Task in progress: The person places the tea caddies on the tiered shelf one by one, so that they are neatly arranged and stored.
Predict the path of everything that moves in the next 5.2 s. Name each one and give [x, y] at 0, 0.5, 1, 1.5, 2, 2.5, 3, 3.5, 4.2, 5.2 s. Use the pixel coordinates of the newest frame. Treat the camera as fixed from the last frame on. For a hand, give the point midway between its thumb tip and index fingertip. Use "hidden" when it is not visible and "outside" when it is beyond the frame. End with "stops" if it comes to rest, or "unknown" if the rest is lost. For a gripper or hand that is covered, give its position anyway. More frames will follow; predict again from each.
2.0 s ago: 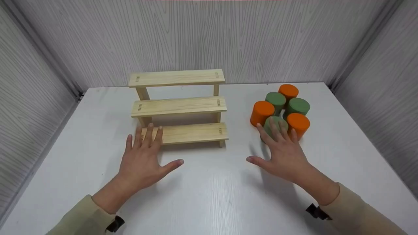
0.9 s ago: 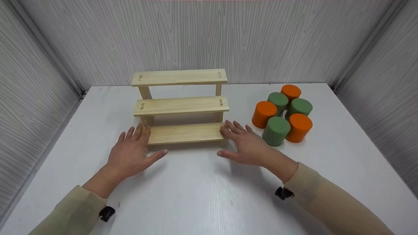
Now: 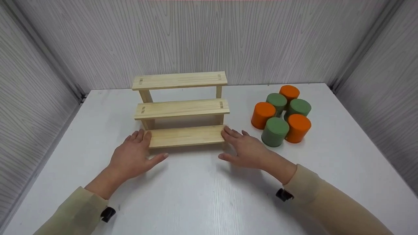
wooden three-tier shelf: [182, 109] [192, 113] [201, 118] [207, 123] [209, 126] stops
left hand: [155, 140] [163, 146] [172, 152] [176, 158] [178, 162] [178, 162] [165, 152] [165, 145] stops
right hand: [218, 140] [228, 147] [239, 152] [245, 159] [248, 163] [248, 164] [248, 164] [249, 164] [249, 163] [302, 116]

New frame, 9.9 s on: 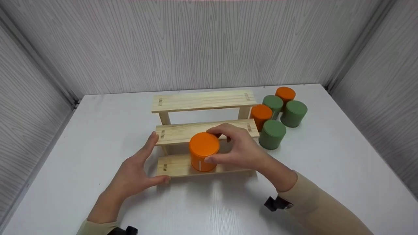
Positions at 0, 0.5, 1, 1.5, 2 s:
orange tea caddy: [204, 152] [187, 157] [180, 158] [179, 161] [179, 162]
right hand: [203, 144] [186, 149] [178, 151] [177, 153] [177, 155]

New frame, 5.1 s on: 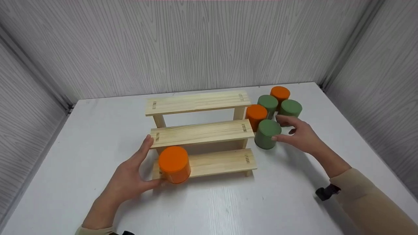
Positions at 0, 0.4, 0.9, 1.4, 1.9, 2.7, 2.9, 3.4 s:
green tea caddy: [268, 134] [268, 134] [268, 134] [268, 134] [270, 136] [277, 136] [274, 140] [260, 145]
right hand: [271, 124] [270, 125] [268, 125] [268, 126] [270, 127] [277, 128] [274, 131] [260, 137]

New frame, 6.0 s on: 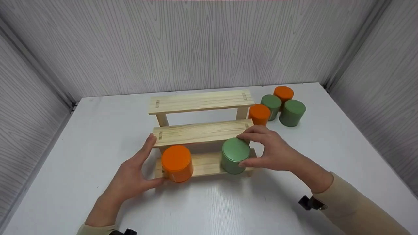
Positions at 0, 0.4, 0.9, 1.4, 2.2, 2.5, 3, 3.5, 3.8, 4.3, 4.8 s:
right hand: [236, 148] [236, 148] [241, 142] [279, 99] [292, 95] [291, 98] [291, 103] [292, 103] stops

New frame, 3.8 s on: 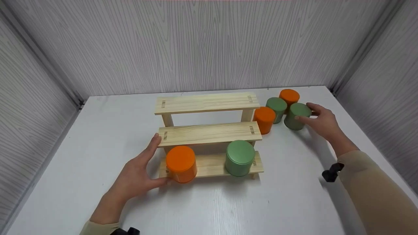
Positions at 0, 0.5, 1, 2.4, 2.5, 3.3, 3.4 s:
green tea caddy: [298, 116] [298, 116] [298, 118] [312, 116] [312, 115] [295, 112] [291, 112]
right hand: [298, 106] [298, 107] [299, 109] [314, 105] [313, 103] [297, 100] [292, 100]

